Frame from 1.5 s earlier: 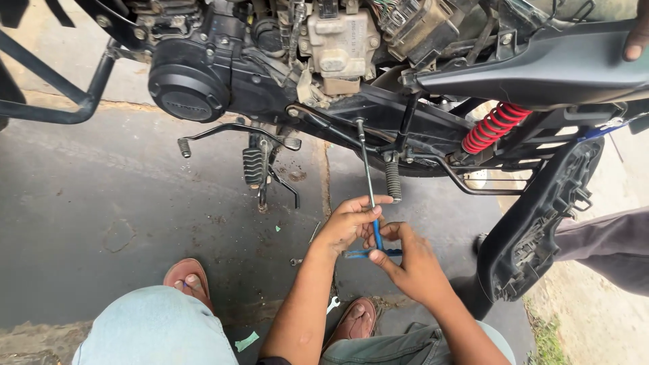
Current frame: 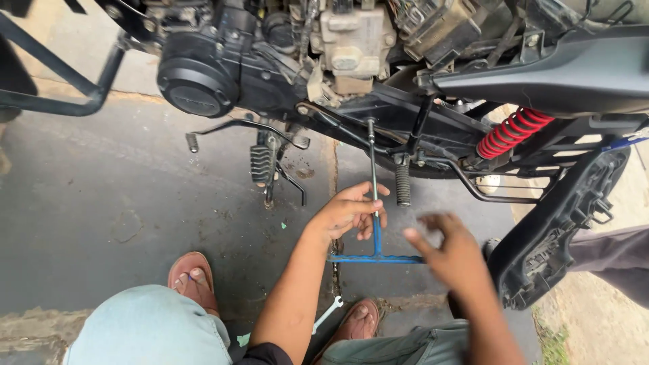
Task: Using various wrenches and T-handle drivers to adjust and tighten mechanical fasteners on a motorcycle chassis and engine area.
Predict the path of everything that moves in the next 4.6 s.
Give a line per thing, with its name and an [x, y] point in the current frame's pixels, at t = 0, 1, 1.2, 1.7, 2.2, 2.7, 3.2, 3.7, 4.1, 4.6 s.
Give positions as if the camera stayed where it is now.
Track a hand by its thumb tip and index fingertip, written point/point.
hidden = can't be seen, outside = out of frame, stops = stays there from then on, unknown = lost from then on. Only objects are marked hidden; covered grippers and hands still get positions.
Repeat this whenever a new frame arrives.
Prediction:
blue T-handle socket wrench: [375, 203] [371, 197] [370, 197] [366, 194] [380, 196] [374, 197] [372, 193] [376, 196] stops
left hand: [380, 202]/[388, 194] [376, 150]/[375, 159] [379, 156]/[376, 163] [374, 147]/[374, 150] [377, 145]/[376, 153] [388, 151]/[372, 154] [384, 148]/[379, 157] [383, 149]/[378, 154] [386, 147]/[372, 151] [388, 148]/[376, 156]
right hand: [404, 236]/[417, 225] [372, 216]/[360, 211] [363, 219]/[359, 220] [361, 212]/[360, 215] [376, 207]/[372, 194] [379, 199]/[368, 191] [366, 197]/[374, 199] [379, 192]/[376, 179] stops

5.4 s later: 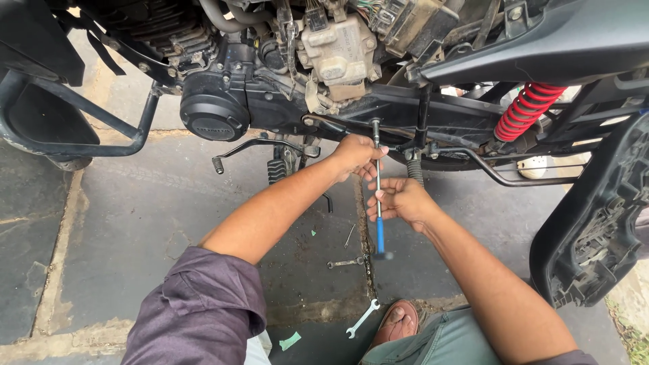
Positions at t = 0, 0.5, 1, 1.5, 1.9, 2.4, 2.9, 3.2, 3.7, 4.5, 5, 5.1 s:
left hand: [387, 149]/[379, 156] [386, 152]/[378, 161] [386, 151]/[381, 155] [383, 150]/[380, 151] [382, 146]/[379, 143] [380, 145]/[375, 136] [376, 143]/[373, 133] [375, 143]/[374, 133] [378, 141]/[375, 133] [383, 149]/[370, 139] [388, 158]/[380, 167] [389, 158]/[378, 167]
right hand: [376, 192]/[370, 188] [368, 188]/[374, 185] [370, 194]/[366, 192] [368, 200]/[360, 187] [367, 189]/[366, 190] [367, 202]/[365, 194] [370, 198]/[368, 191] [369, 204]/[368, 197] [368, 200]/[373, 197] [376, 195]/[382, 176] stops

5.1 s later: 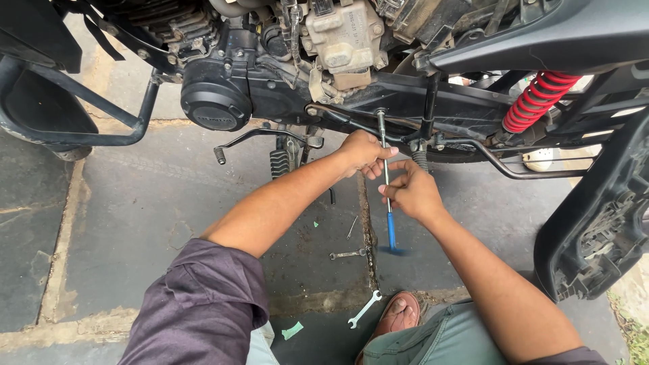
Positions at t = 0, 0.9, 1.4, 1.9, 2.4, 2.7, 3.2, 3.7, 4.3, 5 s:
blue T-handle socket wrench: [387, 191] [391, 191] [389, 192] [384, 191] [389, 192] [388, 191] [391, 188] [392, 190] [383, 192] [366, 206]
left hand: [397, 150]/[385, 159] [391, 139]/[387, 147] [391, 147]/[391, 154] [397, 143]/[384, 154] [389, 146]/[388, 152] [392, 141]/[386, 150] [392, 137]/[387, 149] [395, 134]/[389, 149] [390, 151]/[388, 165] [360, 155]/[355, 152]
right hand: [382, 189]/[391, 169] [389, 177]/[393, 164] [387, 180]/[388, 168] [380, 192]/[385, 175] [378, 192]/[391, 175] [383, 181]/[383, 174] [396, 193]/[404, 177] [380, 235]/[392, 231] [397, 219]/[379, 239] [368, 236]/[353, 241]

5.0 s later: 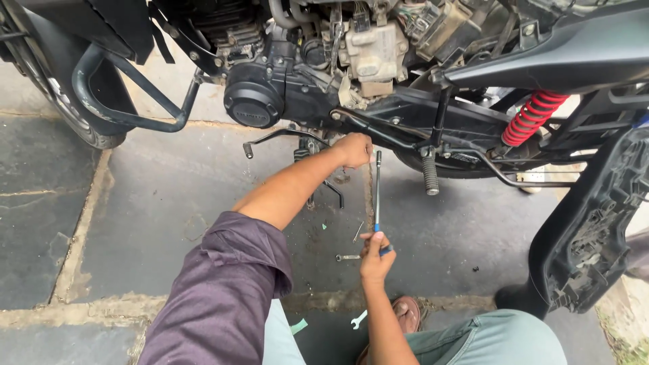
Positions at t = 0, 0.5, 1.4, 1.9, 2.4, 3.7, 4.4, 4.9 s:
blue T-handle socket wrench: [377, 206] [385, 213] [383, 199] [390, 206] [393, 196] [399, 208] stops
left hand: [373, 159]/[369, 157] [456, 223]/[427, 195] outside/[478, 364] [429, 195]/[411, 181] [389, 166]/[399, 177] [400, 180]/[401, 189] [398, 179]/[399, 183] [397, 176]/[399, 176]
right hand: [378, 233]/[363, 239] [391, 230]/[373, 236] [394, 227]/[376, 235] [398, 226]/[380, 237] [400, 219]/[385, 232] [398, 221]/[382, 219] [391, 227]/[382, 226] [392, 224]/[379, 218]

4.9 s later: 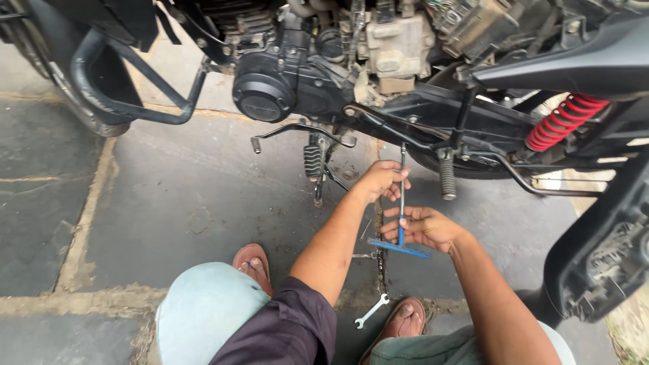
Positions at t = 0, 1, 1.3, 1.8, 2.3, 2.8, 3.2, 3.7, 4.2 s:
right hand: [399, 222]/[386, 215] [403, 213]/[394, 211] [397, 213]/[392, 213] [394, 218]/[396, 218] [405, 213]/[406, 201] [380, 252]/[389, 243] [406, 226]/[399, 236] [408, 230]/[449, 217] [440, 228]/[435, 225]

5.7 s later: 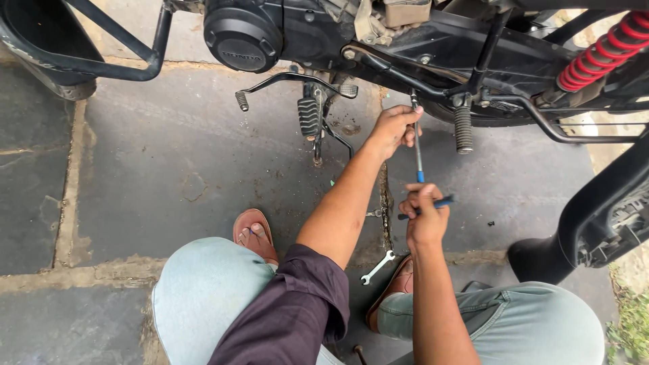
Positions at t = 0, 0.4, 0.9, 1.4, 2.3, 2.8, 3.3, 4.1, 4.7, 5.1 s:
blue T-handle socket wrench: [419, 159] [421, 161] [411, 168] [411, 169] [410, 173] [391, 200] [414, 169] [409, 111] [355, 87] [315, 106]
left hand: [419, 108]/[417, 118] [435, 129]/[440, 159] [442, 188]/[430, 202] [445, 190]/[408, 201] [428, 188]/[410, 210] [474, 95]/[452, 73] [423, 28]/[410, 11] outside outside/[270, 2] [303, 14]/[294, 23]
right hand: [418, 185]/[409, 189] [446, 182]/[418, 196] [424, 190]/[414, 192] [433, 191]/[415, 185] [434, 201]/[408, 206] [380, 206]/[386, 206] [422, 176]/[424, 175] [430, 153]/[416, 140] [376, 133]/[365, 118] [317, 147]/[309, 122]

